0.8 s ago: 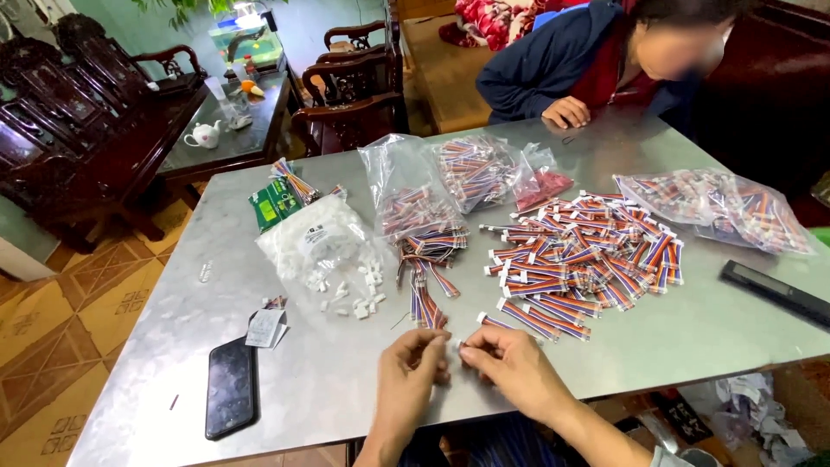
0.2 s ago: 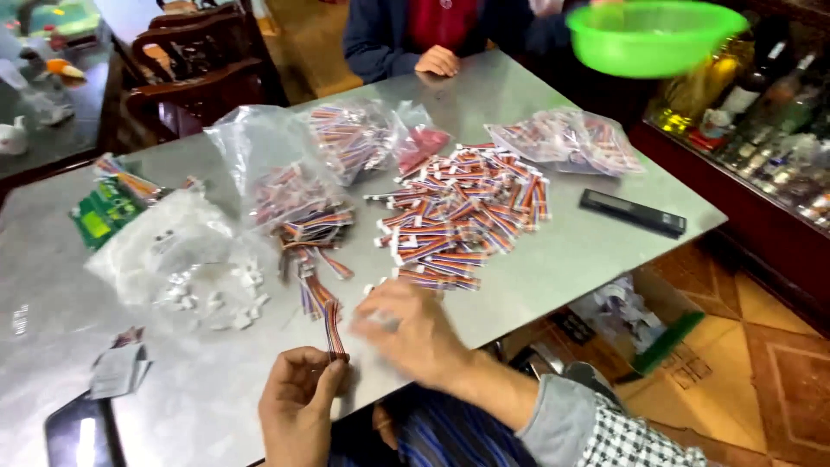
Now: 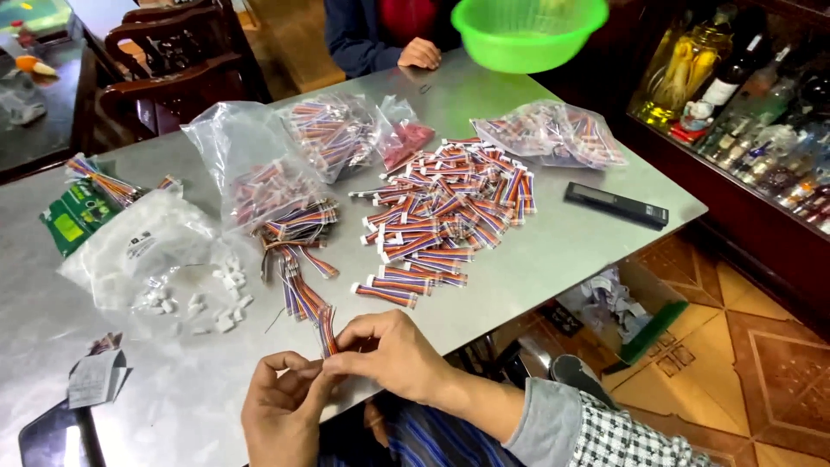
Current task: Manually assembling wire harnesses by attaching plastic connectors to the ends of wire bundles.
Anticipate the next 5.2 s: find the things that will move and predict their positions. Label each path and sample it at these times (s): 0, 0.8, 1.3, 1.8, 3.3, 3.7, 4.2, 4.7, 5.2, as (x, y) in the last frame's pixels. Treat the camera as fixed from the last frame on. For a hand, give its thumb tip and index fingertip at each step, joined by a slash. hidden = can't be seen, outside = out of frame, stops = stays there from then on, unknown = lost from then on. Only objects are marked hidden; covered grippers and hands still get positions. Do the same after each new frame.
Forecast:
multicolored ribbon wire bundle: (327, 336) (341, 369) (342, 408) (356, 413) (327, 366) (326, 370) (335, 374) stops
small white plastic connector: hidden hidden hidden hidden (309, 365) (315, 367) (320, 374) stops
left hand: (332, 369)/(306, 371) (356, 397)/(327, 385) (329, 368)/(328, 373) (327, 369)/(320, 383) (305, 359)/(318, 350) (310, 362)/(322, 353) (317, 373)/(325, 360) (321, 377)/(329, 365) (319, 376)/(329, 366)
right hand: (323, 364)/(333, 363) (323, 366)/(337, 371) (326, 384)/(334, 395) (334, 388)/(348, 399) (331, 365)/(331, 379) (330, 368)/(330, 382) (338, 370)/(348, 385) (340, 375)/(347, 388) (333, 377)/(335, 389)

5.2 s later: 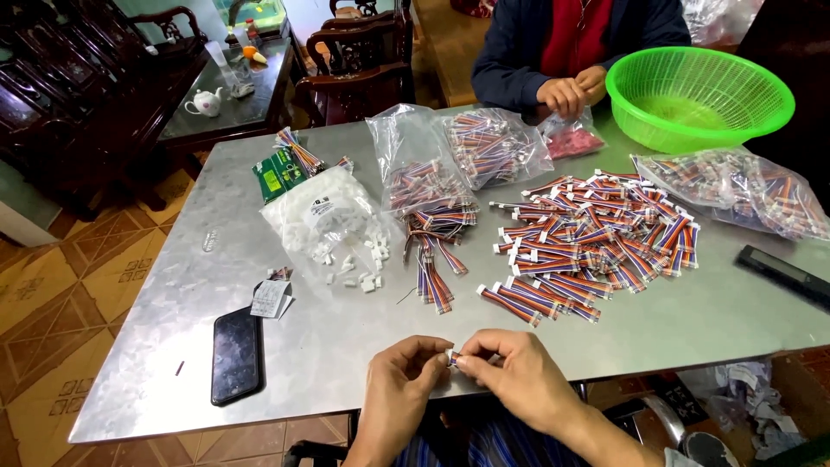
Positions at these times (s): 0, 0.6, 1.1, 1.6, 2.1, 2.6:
multicolored ribbon wire bundle: (462, 359) (455, 356) (452, 355) (469, 347) (504, 304) (516, 300)
small white plastic connector: (450, 357) (446, 355) (442, 354) (461, 339) (482, 288) (494, 283)
multicolored ribbon wire bundle: hidden hidden hidden hidden (439, 285) (463, 305)
left hand: (446, 356)/(455, 350) (443, 345)/(449, 360) (438, 339)/(441, 360) (456, 332)/(456, 350) (444, 301)/(426, 302) (460, 339)/(445, 325)
right hand: (457, 361)/(457, 372) (451, 361)/(451, 372) (448, 364)/(452, 377) (469, 349)/(471, 364) (488, 316)/(488, 291) (457, 332)/(458, 333)

